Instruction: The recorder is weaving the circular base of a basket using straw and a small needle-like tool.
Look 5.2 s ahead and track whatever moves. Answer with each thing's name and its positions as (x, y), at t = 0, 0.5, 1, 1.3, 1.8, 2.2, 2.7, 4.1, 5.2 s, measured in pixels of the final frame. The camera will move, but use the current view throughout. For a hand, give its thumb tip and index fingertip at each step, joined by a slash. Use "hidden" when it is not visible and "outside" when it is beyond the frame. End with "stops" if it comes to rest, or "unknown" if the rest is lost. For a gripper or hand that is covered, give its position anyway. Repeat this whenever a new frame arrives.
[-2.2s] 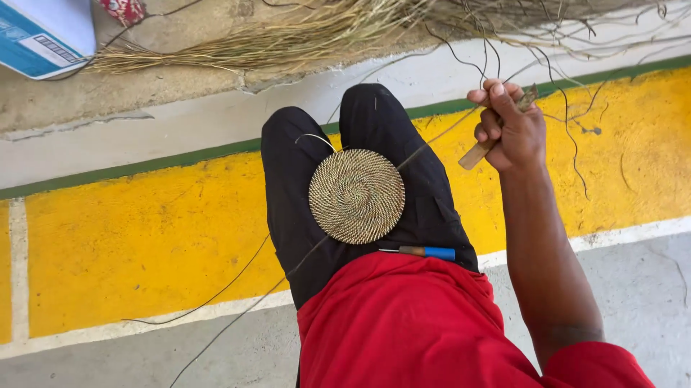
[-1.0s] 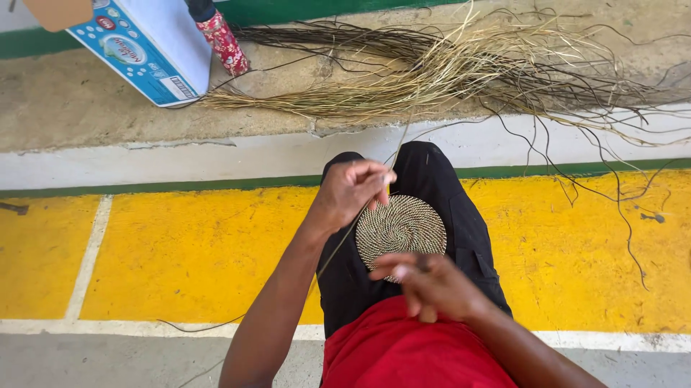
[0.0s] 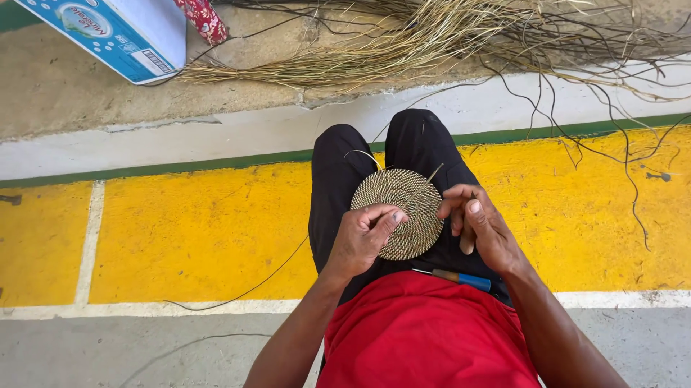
small wooden-handled knife: (468, 228) (465, 195) (467, 201) (465, 198) (456, 205) (436, 204) (450, 187) (442, 223) (588, 171)
long thin straw strand: (270, 335) (354, 306) (352, 307) (346, 315) (271, 341) (409, 216) (410, 219) (419, 230) (318, 360)
left hand: (400, 215)/(407, 216) (408, 224)/(417, 236) (409, 231)/(417, 245) (405, 228)/(414, 237) (397, 224)/(402, 219) (398, 226)/(403, 220) (390, 234)/(398, 232) (405, 240)/(412, 240) (380, 246)/(388, 249)
right hand: (477, 201)/(447, 192) (437, 195)/(425, 185) (440, 205)/(430, 195) (439, 199)/(429, 187) (445, 206)/(439, 201) (434, 207)/(422, 208) (452, 191)/(452, 178) (434, 226)/(433, 211) (579, 156)/(590, 151)

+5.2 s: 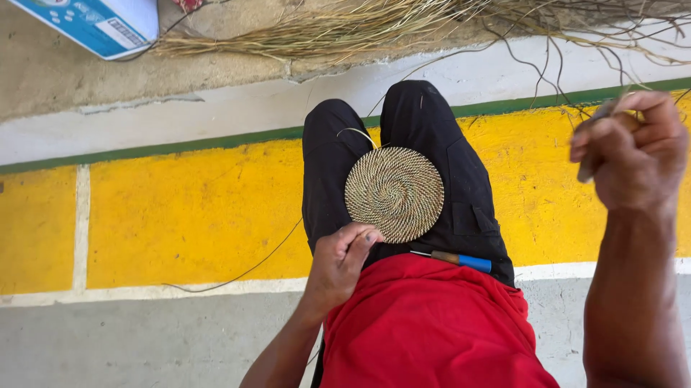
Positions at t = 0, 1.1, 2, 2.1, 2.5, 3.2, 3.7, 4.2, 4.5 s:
small wooden-handled knife: (593, 140) (440, 215) (430, 221) (432, 219) (435, 205) (434, 191) (485, 128) (432, 70) (401, 54)
long thin straw strand: (315, 354) (416, 226) (409, 232) (411, 233) (407, 228) (401, 220) (381, 223) (263, 271) (263, 254)
left hand: (373, 233)/(382, 234) (402, 237)/(410, 237) (394, 241)/(402, 242) (395, 242)/(402, 243) (390, 236)/(396, 234) (382, 233)/(389, 235) (372, 228)/(380, 226) (340, 216)/(349, 212) (340, 206)/(346, 199)
right hand: (583, 124)/(595, 119) (434, 223)/(430, 206) (424, 228)/(421, 214) (428, 227)/(425, 214) (440, 213)/(434, 190) (437, 203)/(431, 183) (478, 118)/(482, 114) (431, 73)/(432, 72) (403, 61)/(398, 60)

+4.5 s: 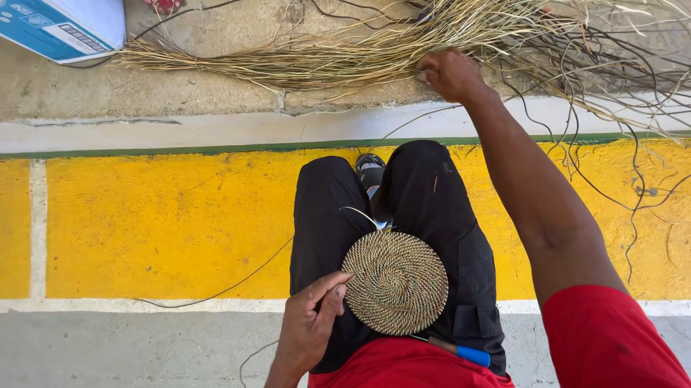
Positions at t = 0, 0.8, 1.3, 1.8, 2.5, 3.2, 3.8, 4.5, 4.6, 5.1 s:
round woven straw basket base: (394, 282) (394, 282) (401, 297) (382, 249) (410, 259) (399, 259) (408, 265) (416, 264) (416, 264) (408, 269)
small wooden-handled knife: (428, 74) (455, 72) stops
long thin straw strand: (250, 356) (237, 347) outside outside (225, 333) (186, 316) (179, 319) (182, 313) (174, 320) (162, 337)
left hand: (344, 290)/(350, 274) (347, 255)/(352, 246) (364, 256)/(360, 246) (348, 231)/(344, 230) (401, 263)/(397, 250) (361, 237)/(365, 224) (391, 263)/(403, 248) (406, 257)/(405, 248) (403, 257)/(403, 248) (398, 260)/(399, 254)
right hand: (427, 75)/(419, 72) (432, 196)/(431, 187) (405, 283)/(399, 248) (367, 313)/(368, 264) (433, 253)/(425, 229) (429, 244)/(423, 235) (427, 254)/(423, 243) (424, 231)/(418, 225) (428, 233)/(423, 229) (424, 276)/(423, 267)

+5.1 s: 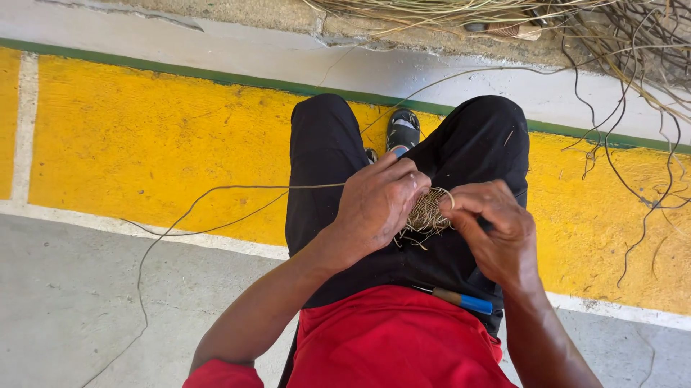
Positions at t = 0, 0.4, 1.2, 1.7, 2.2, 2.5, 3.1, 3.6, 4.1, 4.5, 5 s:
round woven straw basket base: (424, 211) (423, 214) (423, 214) (420, 216) (424, 217) (431, 217) (428, 219) (435, 219) (440, 214) (429, 222) (418, 235)
long thin straw strand: (178, 221) (176, 228) (176, 221) (190, 235) (190, 236) (189, 220) (178, 228) (195, 231) (208, 243) (174, 219) (214, 237)
left hand: (421, 196)/(423, 189) (421, 196)/(422, 187) (413, 201)/(420, 192) (408, 206)/(418, 192) (409, 208)/(418, 195) (413, 210)/(421, 200) (413, 207)/(421, 199) (417, 211)/(423, 205) (427, 213)/(428, 205) (423, 212)/(427, 208) (413, 257)/(416, 244)
right hand: (442, 217)/(443, 207) (437, 206)/(443, 196) (433, 206)/(439, 200) (429, 213)/(440, 208) (441, 218)/(448, 205) (428, 196)/(419, 192) (434, 194)/(426, 191) (448, 149)/(441, 142) (434, 175)/(436, 190) (442, 219)/(441, 202) (437, 260)/(437, 248)

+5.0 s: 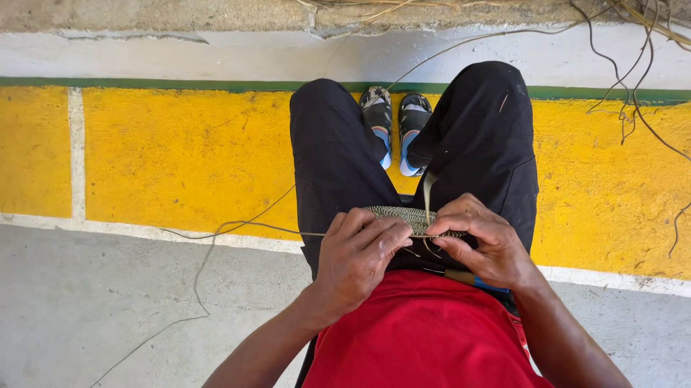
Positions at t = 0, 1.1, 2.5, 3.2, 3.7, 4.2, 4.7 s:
round woven straw basket base: (412, 221) (429, 226) (433, 217) (432, 219) (434, 217) (437, 214) (442, 207)
long thin straw strand: (214, 239) (218, 247) (168, 246) (171, 249) (172, 252) (189, 241) (173, 234)
left hand: (408, 243)/(407, 230) (417, 221)/(422, 211) (426, 197)/(448, 188) (428, 198)/(447, 186) (427, 202)/(453, 193) (426, 201)/(446, 189) (431, 201)/(432, 192)
right hand: (437, 245)/(434, 232) (445, 206)/(439, 198) (462, 215)/(470, 211) (443, 208)/(456, 206) (458, 199)/(458, 182) (468, 139)/(458, 138) (451, 172)/(450, 184)

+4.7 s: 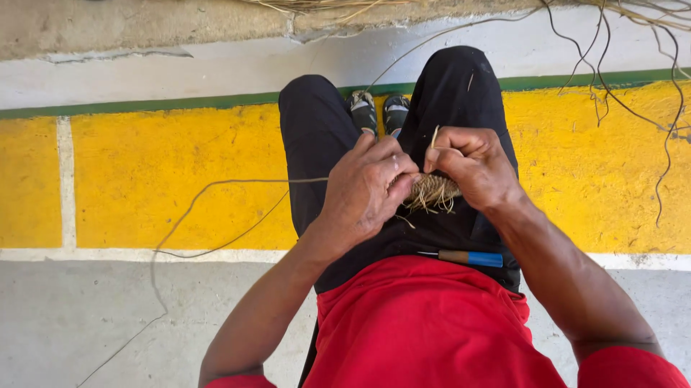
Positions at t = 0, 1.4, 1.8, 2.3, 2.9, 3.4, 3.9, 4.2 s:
round woven straw basket base: (426, 190) (411, 203) (422, 197) (420, 192) (415, 198) (414, 197) (408, 203) (417, 198)
long thin straw strand: (175, 226) (158, 251) (171, 237) (181, 254) (154, 261) (146, 269) (181, 275) (164, 265)
left hand: (414, 182)/(414, 173) (407, 180)/(424, 165) (408, 189)/(428, 179) (407, 176)/(410, 169) (404, 173)/(419, 163) (410, 177)/(425, 162) (401, 175)/(417, 159) (401, 193)/(422, 177)
right hand: (432, 159)/(432, 171) (420, 189)/(432, 180) (428, 170)/(416, 160) (421, 156)/(425, 166) (428, 190)/(420, 178) (432, 184)/(439, 179) (415, 184)/(427, 178) (422, 174)/(407, 166)

